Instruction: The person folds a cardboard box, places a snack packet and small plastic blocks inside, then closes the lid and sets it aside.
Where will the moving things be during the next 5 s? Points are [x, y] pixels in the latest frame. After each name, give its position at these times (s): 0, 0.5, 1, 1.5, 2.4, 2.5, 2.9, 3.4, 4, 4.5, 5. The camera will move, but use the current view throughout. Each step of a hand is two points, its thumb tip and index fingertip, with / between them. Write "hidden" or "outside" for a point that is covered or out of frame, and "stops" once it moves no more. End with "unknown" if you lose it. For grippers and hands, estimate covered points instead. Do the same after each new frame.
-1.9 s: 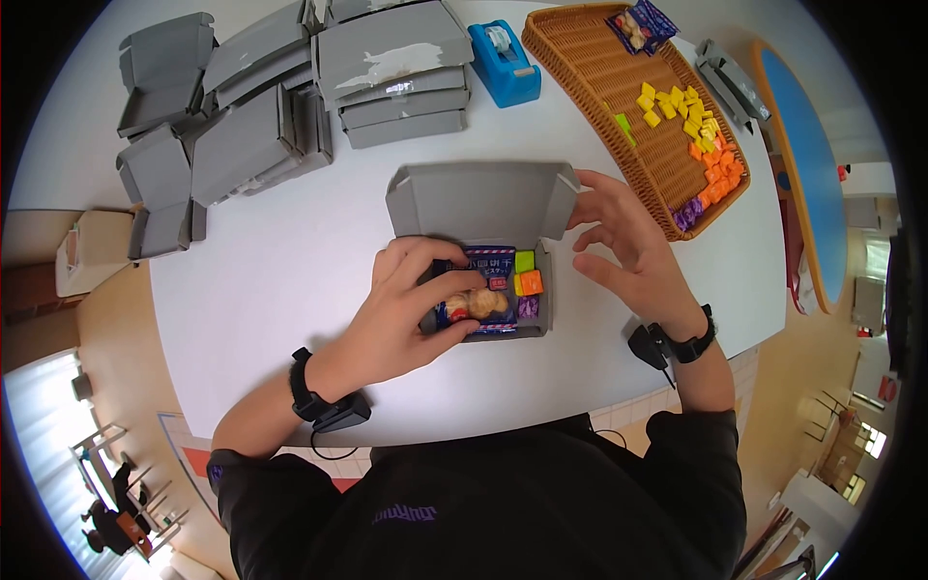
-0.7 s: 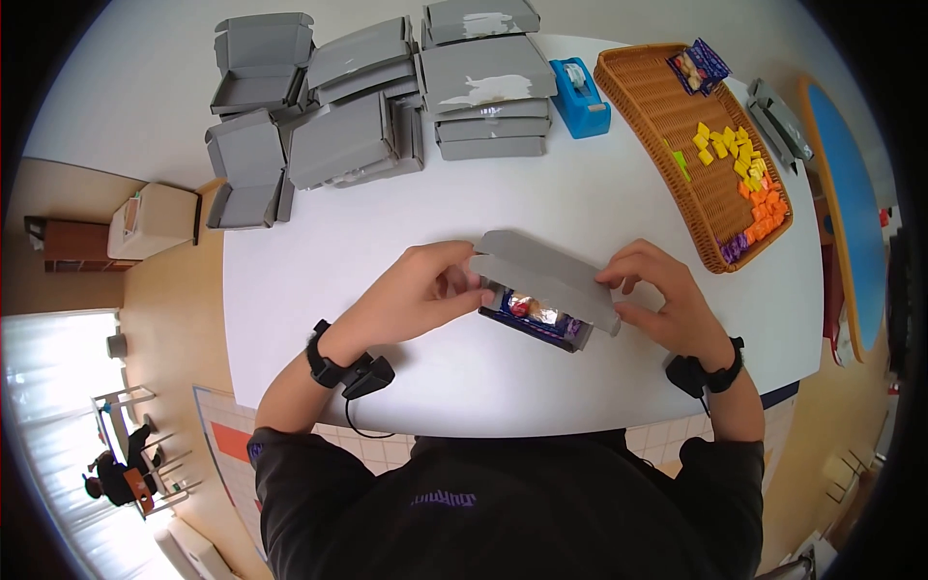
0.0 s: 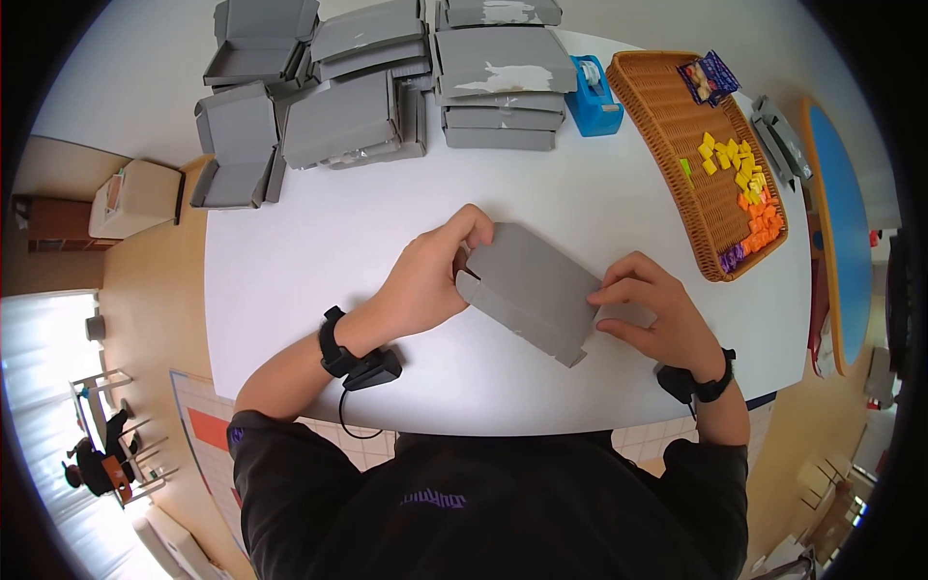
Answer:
gray cardboard box: [529, 290] [541, 294] [548, 298] [551, 289] [540, 302] [536, 307] [535, 305] [564, 253] [572, 256] [568, 248] [568, 248]
left hand: [485, 279]/[481, 246] [497, 264]/[506, 241] [522, 248]/[515, 236] [531, 242]/[525, 243] [490, 267]/[515, 251] [493, 266]/[517, 250] [479, 303]/[516, 260] [504, 281]/[518, 240] [515, 297]/[519, 255] [511, 289]/[526, 237] [512, 293]/[523, 239]
right hand: [604, 332]/[596, 306] [611, 332]/[597, 296] [610, 319]/[598, 289] [619, 317]/[598, 283] [610, 321]/[579, 303] [609, 324]/[578, 316] [610, 328]/[580, 320] [629, 286]/[606, 251] [606, 326]/[610, 255] [614, 312]/[616, 260] [618, 305]/[617, 265]

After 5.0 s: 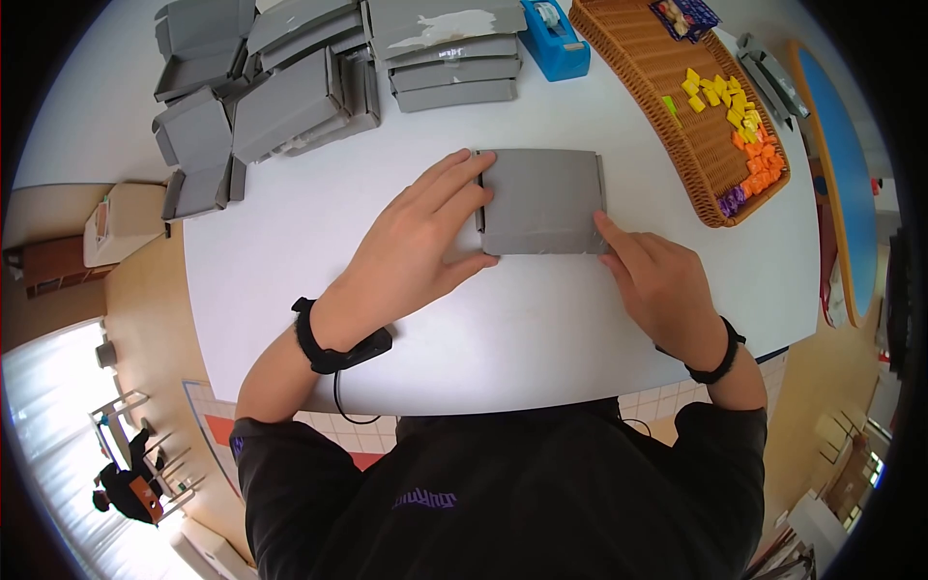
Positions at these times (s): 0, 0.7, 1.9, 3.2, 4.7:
left hand: [485, 258]/[487, 197] [471, 256]/[478, 199] [479, 245]/[501, 180] [476, 259]/[500, 168] [476, 263]/[500, 178]
right hand: [607, 260]/[600, 215] [601, 269]/[618, 238] [598, 257]/[577, 159] [599, 272]/[573, 167] [614, 232]/[588, 174]

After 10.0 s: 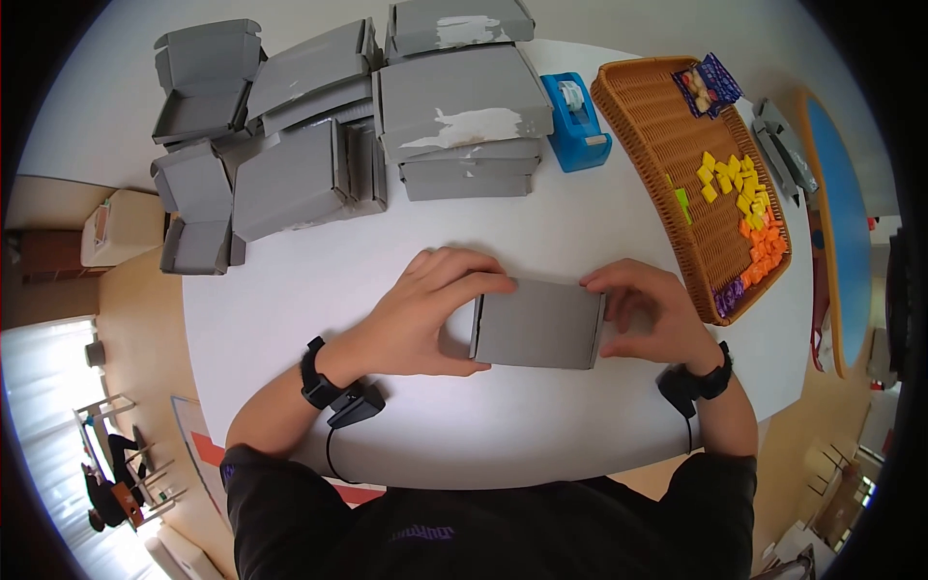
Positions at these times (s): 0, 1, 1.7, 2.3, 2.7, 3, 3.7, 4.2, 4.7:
gray cardboard box: [538, 323] [526, 324] [262, 181] [281, 171] stops
gray cardboard box: [194, 209] [194, 209] [194, 209] [194, 209] [187, 223] [122, 323] [568, 320] [556, 308] [542, 329]
left hand: [475, 365]/[509, 290] [492, 379]/[541, 289] [272, 271]/[239, 159] [201, 284]/[188, 249] [206, 284]/[199, 275] [209, 346]/[202, 345] [565, 402]/[570, 398] [445, 287]/[454, 268] [462, 350]/[505, 269]
right hand: [600, 358]/[590, 291] [602, 351]/[594, 299] [603, 341]/[594, 303] [603, 341]/[595, 305] [603, 339]/[595, 306] [602, 337]/[595, 304] [602, 315]/[601, 277] [622, 291]/[606, 265] [620, 297]/[605, 271]

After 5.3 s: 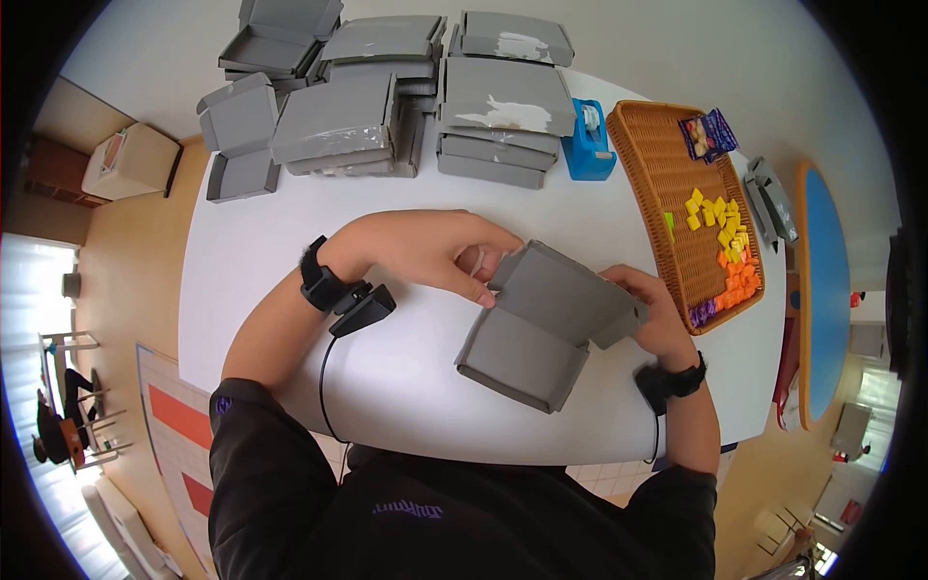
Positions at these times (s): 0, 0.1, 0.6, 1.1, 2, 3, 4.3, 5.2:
gray cardboard box: [542, 322] [543, 325] [550, 336] [554, 299] [542, 305] [542, 305] [543, 308] [564, 290]
left hand: [492, 303]/[502, 284] [483, 303]/[494, 292] [508, 324]/[487, 293] [489, 268]/[560, 262] [482, 284]/[534, 272] [466, 315]/[534, 276] [470, 316]/[540, 275] [490, 318]/[545, 259]
right hand: [599, 326]/[591, 289] [600, 349]/[590, 302] [590, 347]/[591, 299] [603, 306]/[590, 264] [605, 304]/[591, 284] [591, 315]/[590, 286] [592, 314]/[591, 285] [610, 281]/[594, 266]

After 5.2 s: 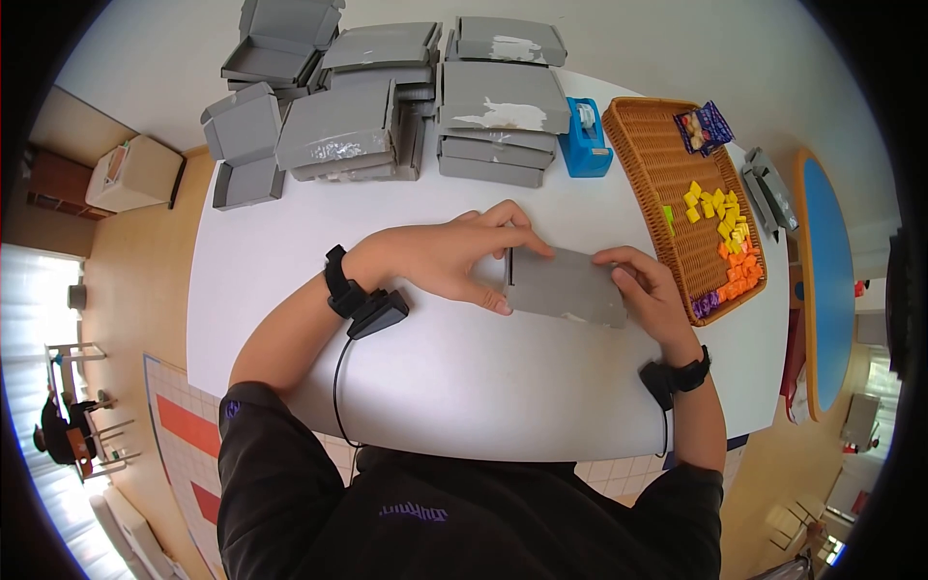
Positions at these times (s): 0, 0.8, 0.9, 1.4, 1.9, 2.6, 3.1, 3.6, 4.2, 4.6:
gray cardboard box: [567, 286] [573, 262] [573, 260] [574, 254] [568, 274] [561, 283] [561, 278] [558, 280] [564, 257] [560, 253]
left hand: [494, 315]/[546, 255] [523, 279]/[541, 242] [523, 275]/[540, 241] [522, 266]/[535, 237] [505, 303]/[540, 242] [487, 313]/[539, 247] [489, 316]/[542, 241] [490, 323]/[541, 243] [520, 228]/[496, 240] [509, 228]/[509, 236]
right hand: [611, 274]/[595, 261] [626, 280]/[606, 248] [624, 282]/[606, 248] [612, 292]/[605, 247] [605, 326]/[601, 273] [604, 340]/[595, 283] [605, 332]/[618, 259] [601, 337]/[613, 263] [592, 334]/[613, 235] [590, 339]/[609, 231]

